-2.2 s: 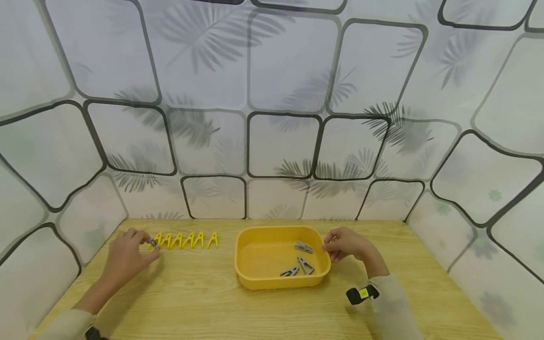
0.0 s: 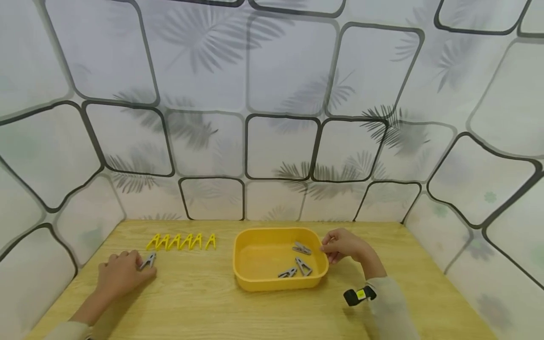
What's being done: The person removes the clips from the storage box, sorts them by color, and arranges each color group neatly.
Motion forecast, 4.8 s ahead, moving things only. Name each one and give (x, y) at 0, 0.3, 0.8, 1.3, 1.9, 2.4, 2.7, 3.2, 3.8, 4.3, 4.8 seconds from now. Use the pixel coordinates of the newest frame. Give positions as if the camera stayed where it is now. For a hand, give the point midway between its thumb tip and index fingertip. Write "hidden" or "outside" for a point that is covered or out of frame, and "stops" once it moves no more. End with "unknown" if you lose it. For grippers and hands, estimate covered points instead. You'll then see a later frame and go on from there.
gray clothespin: (288, 273) (288, 273) (288, 273) (288, 273) (288, 273) (290, 272) (290, 271) (288, 271) (283, 257) (274, 240) (254, 229)
left hand: (148, 267) (150, 263) (190, 243) (255, 243) (281, 269) (282, 270) (282, 269) (279, 268) (274, 256) (264, 241) (244, 233)

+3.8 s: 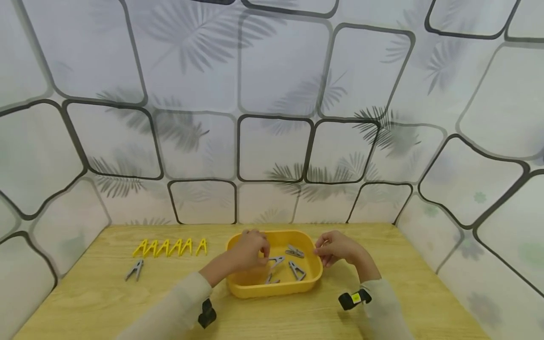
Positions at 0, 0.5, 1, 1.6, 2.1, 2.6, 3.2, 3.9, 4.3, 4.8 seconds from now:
gray clothespin: (276, 261) (267, 244) (246, 233) (184, 229) (158, 245) (155, 253) (153, 266) stops
left hand: (268, 259) (257, 245) (236, 237) (176, 238) (148, 254) (146, 264) (146, 272) (144, 276) (143, 276) (147, 268)

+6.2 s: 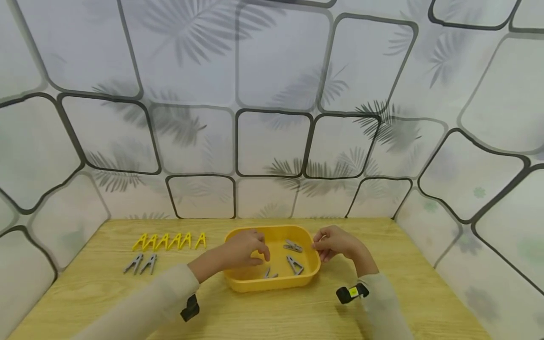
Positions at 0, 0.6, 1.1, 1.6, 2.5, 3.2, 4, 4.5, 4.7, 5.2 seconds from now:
gray clothespin: (270, 275) (270, 273) (264, 273) (260, 269) (235, 231) (183, 238) (167, 260) (167, 263) (166, 263) (163, 262)
left hand: (265, 261) (270, 271) (263, 270) (254, 264) (228, 236) (176, 245) (162, 268) stops

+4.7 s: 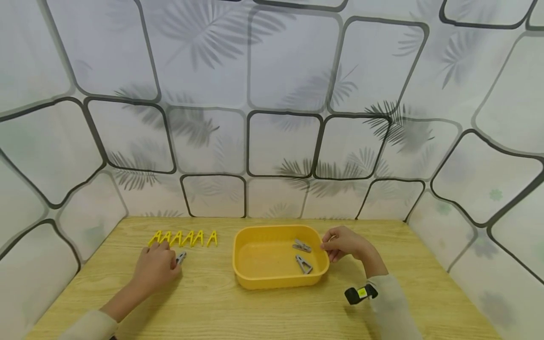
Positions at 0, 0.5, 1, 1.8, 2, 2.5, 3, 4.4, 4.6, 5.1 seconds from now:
gray clothespin: (302, 246) (302, 246) (302, 246) (302, 246) (302, 246) (302, 246) (304, 247) (296, 247) (290, 244) (274, 229)
left hand: (174, 268) (172, 266) (179, 259) (256, 236) (276, 238) (296, 243) (299, 243) (288, 242) (281, 239) (265, 229)

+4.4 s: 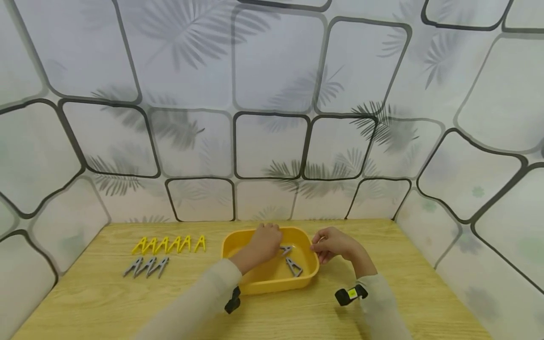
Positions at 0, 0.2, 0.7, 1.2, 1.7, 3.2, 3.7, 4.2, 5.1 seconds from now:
gray clothespin: (286, 249) (280, 246) (263, 232) (220, 223) (188, 232) (173, 261) stops
left hand: (278, 244) (270, 242) (254, 232) (210, 227) (180, 237) (165, 264) (166, 266) stops

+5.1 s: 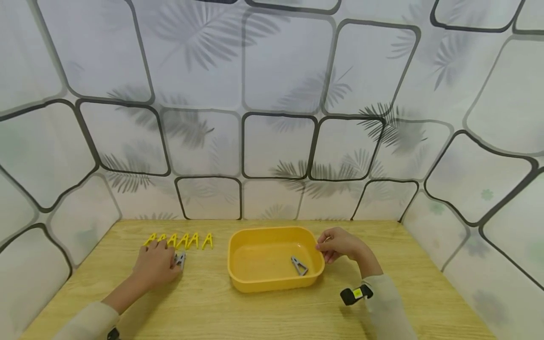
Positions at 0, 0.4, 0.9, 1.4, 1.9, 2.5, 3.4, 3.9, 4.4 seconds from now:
gray clothespin: (299, 265) (299, 265) (299, 265) (299, 265) (299, 265) (299, 265) (303, 261) (303, 256) (294, 251)
left hand: (174, 266) (182, 260) (213, 241) (258, 235) (289, 247) (304, 266) (306, 264) (306, 260) (294, 254)

